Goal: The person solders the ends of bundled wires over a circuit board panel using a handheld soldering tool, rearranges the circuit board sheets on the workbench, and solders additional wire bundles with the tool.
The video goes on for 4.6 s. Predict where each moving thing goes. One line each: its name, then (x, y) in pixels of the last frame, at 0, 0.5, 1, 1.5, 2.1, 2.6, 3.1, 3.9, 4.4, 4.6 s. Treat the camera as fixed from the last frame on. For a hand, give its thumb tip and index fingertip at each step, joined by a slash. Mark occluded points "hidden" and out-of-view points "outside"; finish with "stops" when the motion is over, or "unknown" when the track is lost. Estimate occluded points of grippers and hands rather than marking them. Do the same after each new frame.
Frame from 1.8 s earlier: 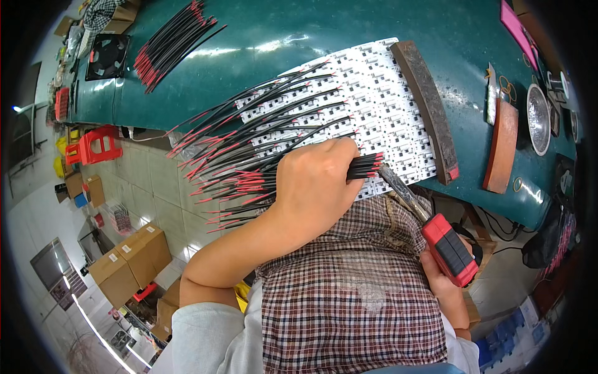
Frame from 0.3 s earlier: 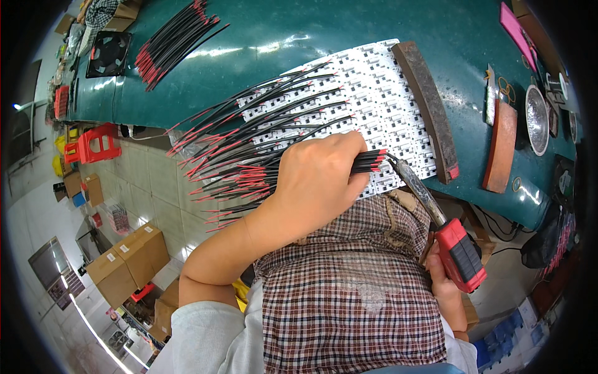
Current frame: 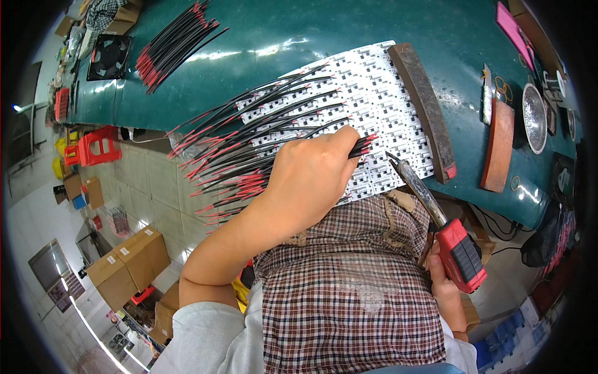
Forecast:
red and black soldering gun: (453, 241) (447, 250) (439, 246) (442, 248) (439, 246) (448, 248) (450, 249) (442, 259) (436, 255) (436, 254)
bundle of black wires with red ends: (356, 149) (357, 181) (357, 180) (362, 179) (362, 177) (362, 176) (354, 155) (356, 196) stops
left hand: (354, 159)/(348, 151) (358, 184)/(353, 175) (359, 181)/(349, 176) (358, 181)/(352, 176) (357, 184)/(355, 172) (359, 183)/(353, 173) (353, 158)/(350, 148) (355, 199)/(356, 184) stops
right hand: (422, 260)/(431, 245) (420, 262)/(431, 249) (417, 264)/(426, 251) (418, 265)/(428, 251) (418, 264)/(427, 252) (420, 265)/(431, 253) (422, 266)/(430, 256) (419, 273)/(430, 258) (415, 270)/(426, 259) (414, 271)/(426, 260)

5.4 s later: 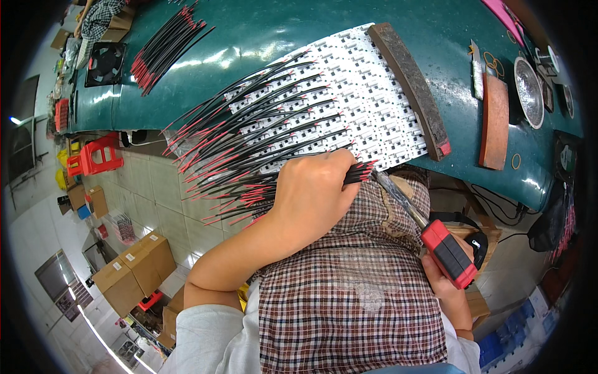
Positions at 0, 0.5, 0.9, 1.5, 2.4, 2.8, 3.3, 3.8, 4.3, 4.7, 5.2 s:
red and black soldering gun: (440, 241) (442, 243) (440, 241) (454, 238) (474, 177) (467, 149) (450, 132) (445, 128) (450, 127) (448, 128) (450, 132)
bundle of black wires with red ends: (352, 174) (357, 176) (354, 170) (357, 168) (311, 54) (316, 48) (328, 49) (333, 51) (335, 52) (326, 47) (333, 48)
left hand: (353, 179)/(349, 169) (353, 182)/(347, 172) (351, 178)/(346, 167) (350, 176)/(345, 166) (327, 57)/(312, 60) (323, 51)/(324, 48) (332, 55)/(319, 52) (332, 56)/(321, 53) (334, 57)/(321, 54) (334, 51)/(321, 48) (335, 54)/(318, 52)
right hand: (418, 259)/(428, 247) (420, 259)/(430, 247) (419, 258)/(429, 246) (428, 254)/(438, 245) (440, 201)/(447, 190) (433, 180)/(439, 168) (422, 167)/(428, 148) (418, 162)/(425, 150) (421, 162)/(428, 148) (422, 163)/(429, 145) (422, 167)/(428, 154)

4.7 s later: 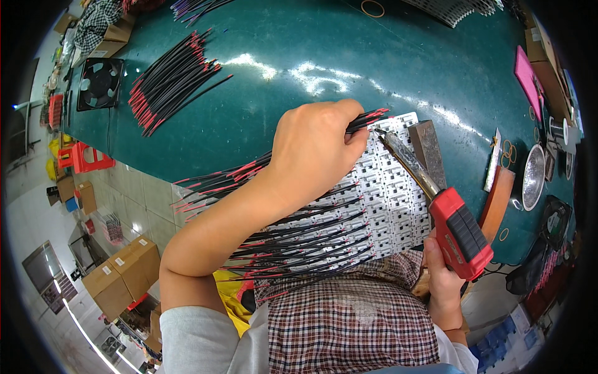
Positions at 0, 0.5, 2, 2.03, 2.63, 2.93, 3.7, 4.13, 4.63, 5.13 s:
red and black soldering gun: (451, 214) (452, 217) (451, 231) (451, 230) (454, 229) (453, 230) (462, 232) (463, 232) (464, 235) (459, 239)
bundle of black wires with red ends: (356, 122) (363, 126) (365, 147) (364, 146) (368, 148) (367, 145) (367, 142) (359, 123) (351, 143) (365, 155)
left hand: (364, 130)/(351, 122) (365, 133)/(347, 128) (365, 152)/(349, 148) (365, 152)/(349, 148) (365, 152)/(350, 149) (365, 150)/(350, 145) (369, 152)/(348, 147) (357, 134)/(349, 127) (365, 138)/(349, 128) (371, 157)/(363, 145)
right hand: (421, 242)/(431, 227) (420, 246)/(429, 233) (420, 256)/(429, 242) (420, 255)/(429, 242) (421, 254)/(431, 239) (421, 254)/(430, 242) (428, 256)/(440, 237) (429, 255)/(441, 234) (431, 258)/(445, 237) (425, 261)/(434, 249)

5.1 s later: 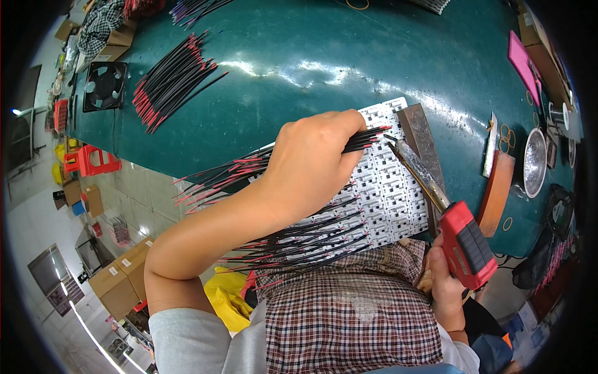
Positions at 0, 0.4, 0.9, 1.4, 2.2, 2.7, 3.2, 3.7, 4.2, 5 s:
red and black soldering gun: (460, 227) (449, 228) (447, 225) (449, 229) (456, 231) (459, 239) (447, 241) (448, 240) (447, 242) (419, 232)
bundle of black wires with red ends: (356, 141) (358, 148) (360, 148) (363, 144) (367, 142) (366, 154) (363, 164) (366, 164) (364, 161) (338, 161)
left hand: (362, 143)/(354, 131) (355, 156)/(351, 139) (355, 156)/(352, 139) (363, 151)/(355, 139) (366, 147)/(355, 138) (354, 150)/(362, 133) (365, 165)/(355, 158) (362, 169)/(357, 157) (364, 168)/(358, 155) (352, 165)/(341, 156)
right hand: (426, 252)/(435, 239) (418, 254)/(425, 240) (416, 252)/(424, 240) (419, 254)/(426, 241) (425, 254)/(433, 242) (429, 261)/(435, 249) (417, 265)/(423, 252) (417, 263)/(424, 251) (417, 264)/(424, 253) (404, 257)/(418, 243)

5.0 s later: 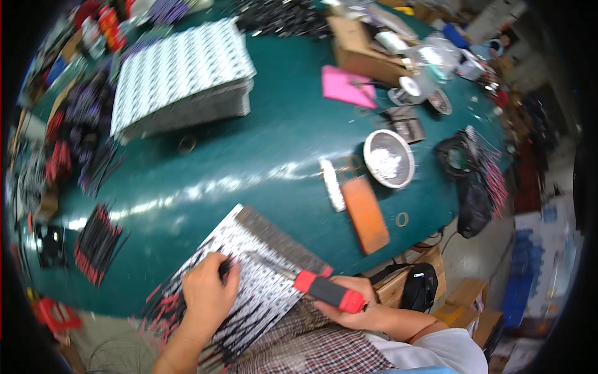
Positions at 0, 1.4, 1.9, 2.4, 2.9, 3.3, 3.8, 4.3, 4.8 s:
red and black soldering gun: (316, 285) (352, 281) (348, 280) (354, 278) (352, 280) (358, 278) (362, 275) (372, 277) (363, 287)
bundle of black wires with red ends: (224, 268) (245, 270) (248, 265) (250, 265) (249, 260) (250, 261) (246, 258) (243, 270) (255, 271)
left hand: (236, 266)/(225, 263) (250, 268)/(241, 265) (251, 269)/(240, 266) (252, 268)/(242, 266) (253, 267)/(241, 268) (254, 267)/(241, 269) (251, 263)/(241, 263) (243, 269)/(237, 268) (255, 278)/(248, 274)
right hand: (315, 308)/(320, 293) (341, 309)/(339, 296) (338, 308)/(336, 296) (342, 308)/(340, 295) (341, 308)/(338, 295) (347, 307)/(345, 296) (347, 305)/(348, 296) (357, 309)/(355, 297) (350, 316)/(347, 301)

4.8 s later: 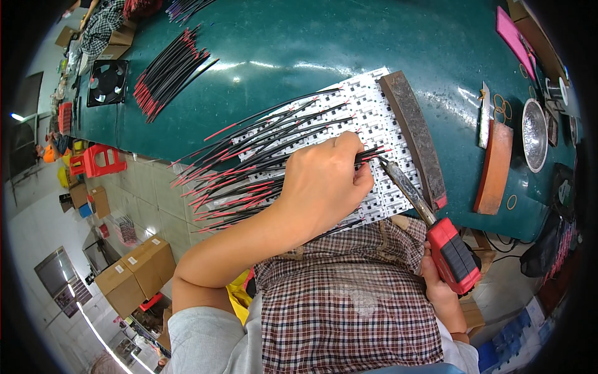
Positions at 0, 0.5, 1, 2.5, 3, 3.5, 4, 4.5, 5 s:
bundle of black wires with red ends: (362, 157) (364, 155) (363, 157) (369, 159) (364, 135) (361, 174) stops
left hand: (358, 165)/(353, 156) (362, 169)/(355, 157) (361, 162)/(351, 159) (360, 166)/(355, 157) (360, 146)/(354, 141) (362, 177)/(356, 171) stops

